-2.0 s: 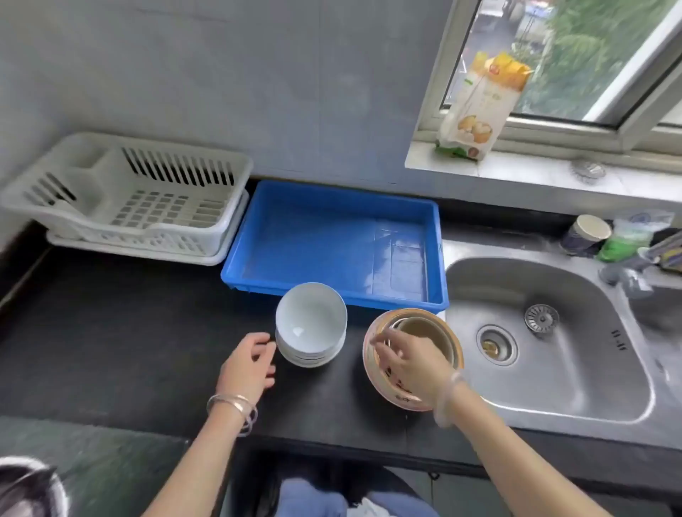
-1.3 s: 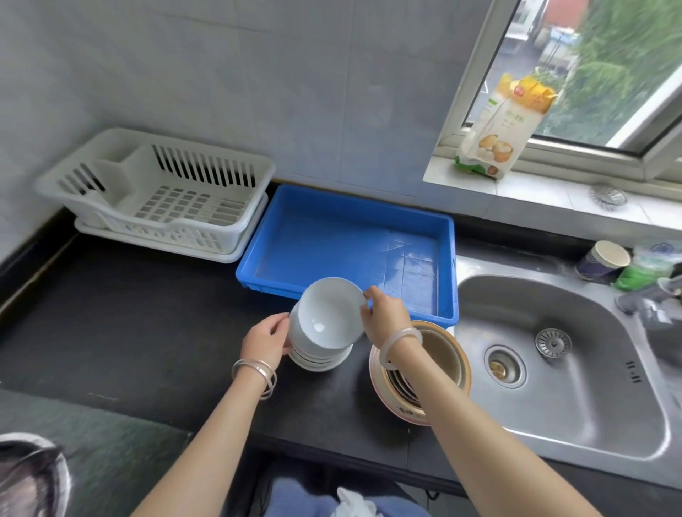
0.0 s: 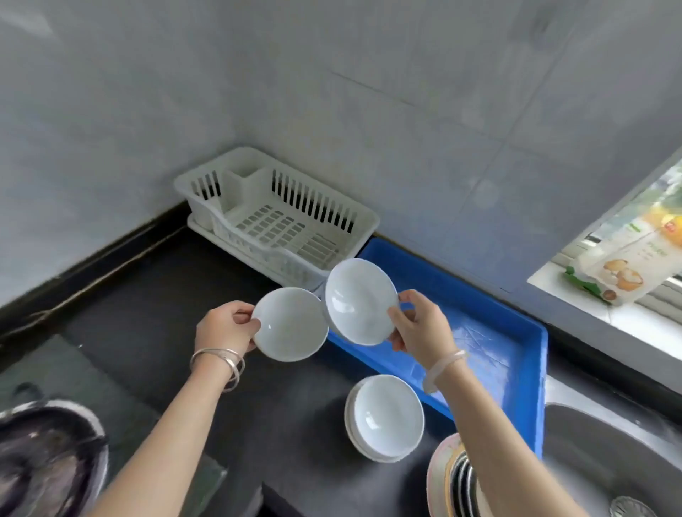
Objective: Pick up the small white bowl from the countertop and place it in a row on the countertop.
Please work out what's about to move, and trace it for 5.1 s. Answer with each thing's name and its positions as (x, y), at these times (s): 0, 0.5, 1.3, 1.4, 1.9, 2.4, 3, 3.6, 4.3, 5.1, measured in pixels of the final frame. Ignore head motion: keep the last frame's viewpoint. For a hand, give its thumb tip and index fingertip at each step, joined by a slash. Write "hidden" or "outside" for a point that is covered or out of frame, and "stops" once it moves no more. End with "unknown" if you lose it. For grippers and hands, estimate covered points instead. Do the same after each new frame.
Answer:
small white bowl: (360, 302) (219, 275) (187, 264) (188, 264) (174, 249) (166, 242) stops
small white bowl: (290, 324) (158, 299) (127, 293) (127, 293) (114, 277) stops
small white bowl: (387, 416) (387, 416) (387, 416) (387, 416) (387, 416) (387, 416) (387, 416) (387, 416) (383, 414) (430, 405)
left hand: (255, 322)/(260, 311) (132, 315)/(128, 307) (111, 314)/(103, 311) (113, 313)/(106, 311) (110, 296)/(100, 296) (107, 294)/(96, 294) (111, 298)/(102, 298) (243, 342)/(247, 333) (353, 398)/(355, 387) (353, 394)/(363, 389)
right hand: (392, 307)/(388, 304) (249, 276)/(247, 273) (208, 272)/(213, 267) (204, 277)/(215, 267) (188, 260)/(200, 254) (179, 255)/(190, 248) (176, 251)/(186, 249) (283, 293)/(274, 294) (413, 397)/(417, 394) (461, 407)/(468, 417)

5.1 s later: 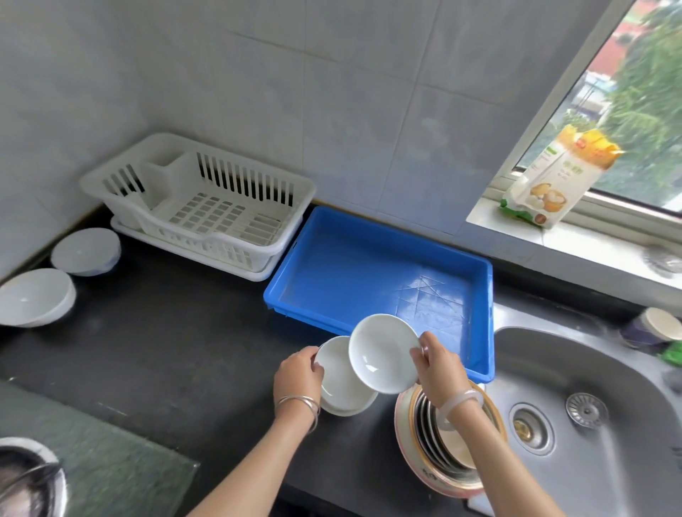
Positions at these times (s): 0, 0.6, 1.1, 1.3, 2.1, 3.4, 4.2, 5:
small white bowl: (385, 353) (306, 308) (168, 286) (152, 283) (143, 283) (132, 272) stops
small white bowl: (343, 373) (249, 332) (112, 340) (92, 335) (87, 329) (85, 323) stops
small white bowl: hidden (349, 384) (349, 384) (349, 384) (349, 384) (349, 384) (345, 376) (367, 357)
left hand: (312, 360)/(322, 353) (211, 341)/(217, 325) (79, 366)/(80, 353) (61, 362)/(59, 351) (64, 354)/(60, 352) (101, 354)/(79, 347) (315, 386)/(309, 361) (319, 389)/(316, 371)
right hand: (414, 348)/(422, 355) (343, 305)/(348, 315) (208, 283)/(207, 284) (191, 286)/(188, 287) (169, 292)/(179, 288) (182, 272)/(180, 274) (369, 369)/(378, 362) (396, 349)/(396, 349)

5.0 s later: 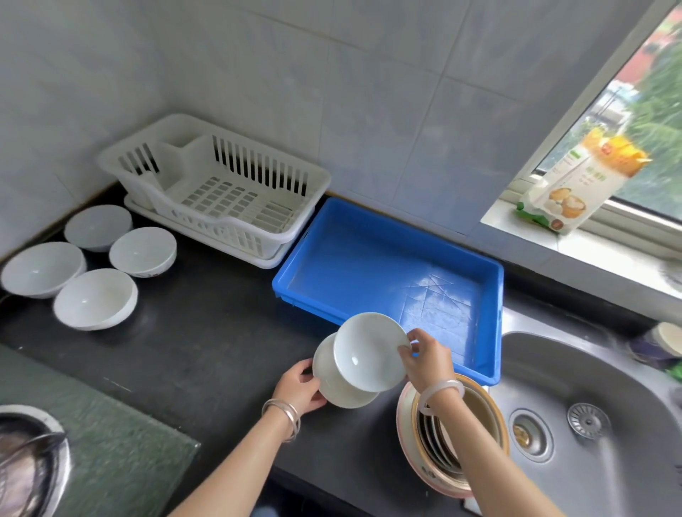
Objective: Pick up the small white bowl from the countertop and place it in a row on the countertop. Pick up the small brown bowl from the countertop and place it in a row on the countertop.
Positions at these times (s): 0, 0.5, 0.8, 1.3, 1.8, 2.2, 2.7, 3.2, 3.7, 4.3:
small white bowl: (372, 352) (338, 324) (276, 306) (218, 290) (217, 289) (199, 280) (193, 277) stops
cream-white bowl: (341, 375) (274, 348) (195, 342) (152, 339) (151, 337) (144, 334) stops
left hand: (323, 380)/(320, 361) (249, 368)/(243, 349) (172, 373)/(163, 357) (134, 370)/(123, 362) (133, 368)/(123, 360) (133, 367)/(114, 358) (132, 369)/(117, 360) (154, 369)/(136, 363) (365, 376)/(365, 362) (435, 408)/(444, 388)
right hand: (403, 345)/(403, 345) (371, 321)/(371, 322) (307, 299)/(308, 299) (250, 290)/(248, 285) (241, 301)/(246, 291) (222, 296)/(230, 283) (215, 288)/(224, 280) (236, 287)/(241, 278) (430, 366)/(424, 359) (489, 415)/(497, 415)

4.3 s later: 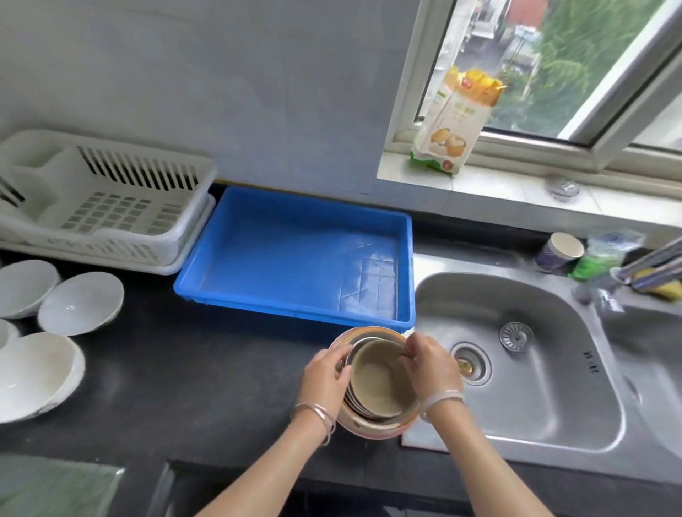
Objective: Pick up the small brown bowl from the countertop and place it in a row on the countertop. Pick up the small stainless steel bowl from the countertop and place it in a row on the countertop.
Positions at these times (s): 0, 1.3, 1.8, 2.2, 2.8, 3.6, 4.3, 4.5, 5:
small brown bowl: (383, 377) (400, 312) (266, 323) (165, 332) (141, 328) stops
small brown bowl: hidden (343, 332) (206, 359) (120, 395) (112, 399) (109, 398) stops
small stainless steel bowl: hidden (368, 365) (368, 365) (368, 365) (368, 365) (368, 365) (368, 365) (373, 376) (386, 372)
left hand: (349, 363)/(356, 343) (305, 324)/(305, 334) (164, 377)/(166, 382) (76, 428)/(81, 427) (70, 430)/(72, 424) (61, 426)/(66, 412) (336, 364)/(335, 349) (344, 371)/(345, 352) (340, 361)/(343, 348)
right hand: (403, 356)/(409, 353) (421, 311)/(417, 305) (297, 317)/(294, 310) (199, 323)/(198, 313) (172, 324)/(180, 312) (175, 319)/(180, 309) (390, 347)/(386, 342) (396, 354)/(389, 342) (411, 350)/(412, 351)

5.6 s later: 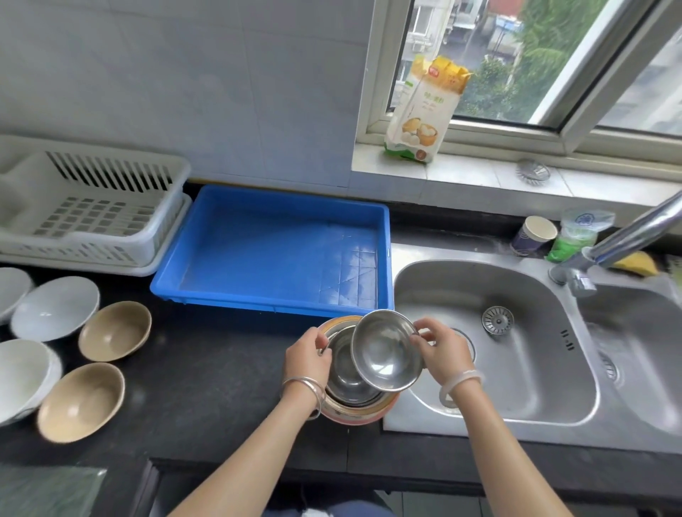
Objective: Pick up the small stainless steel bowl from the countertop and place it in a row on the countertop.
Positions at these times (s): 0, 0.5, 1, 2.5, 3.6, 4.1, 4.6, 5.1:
small stainless steel bowl: (387, 350) (358, 323) (231, 330) (180, 339) stops
small stainless steel bowl: (351, 368) (304, 345) (197, 384) (159, 415) (152, 415) stops
small stainless steel bowl: hidden (350, 365) (350, 365) (350, 365) (350, 365) (355, 363) (365, 360) (384, 348)
left hand: (327, 345)/(328, 346) (271, 352)/(269, 350) (159, 410)/(153, 409) (121, 444)/(121, 431) (314, 351)/(308, 335) (322, 361)/(320, 338) (326, 362)/(320, 342) (323, 358)/(320, 336)
right hand: (410, 337)/(409, 334) (387, 315)/(386, 309) (268, 317)/(267, 313) (217, 331)/(218, 327) (381, 353)/(388, 336) (385, 360)/(390, 350) (398, 346)/(401, 361) (417, 347)/(412, 359)

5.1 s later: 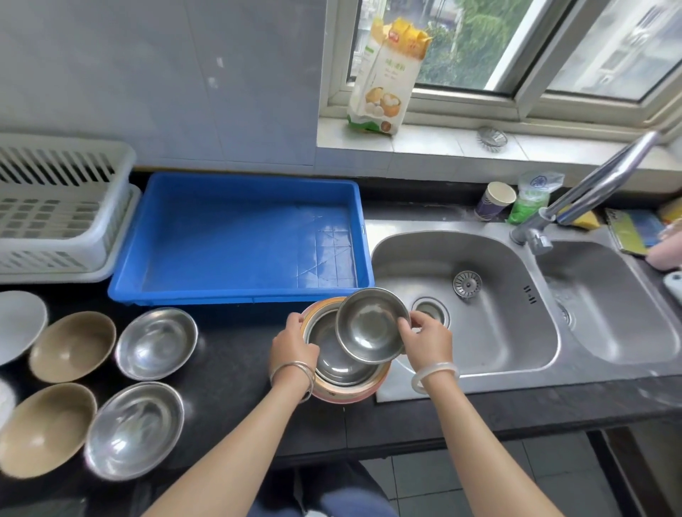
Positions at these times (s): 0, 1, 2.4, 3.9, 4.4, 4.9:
small stainless steel bowl: (373, 325) (382, 316) (236, 339) (230, 340) stops
stainless steel bowl: (341, 350) (340, 343) (238, 423) (227, 426) (221, 425) (221, 425)
left hand: (311, 343)/(306, 322) (306, 317)/(310, 316) (193, 443)/(197, 430) (180, 430)/(182, 410) (297, 350)/(287, 336) (292, 353)/(297, 354)
right hand: (403, 319)/(400, 332) (410, 314)/(406, 326) (257, 315)/(258, 319) (265, 302)/(261, 295) (374, 323)/(369, 311) (374, 331)/(369, 323)

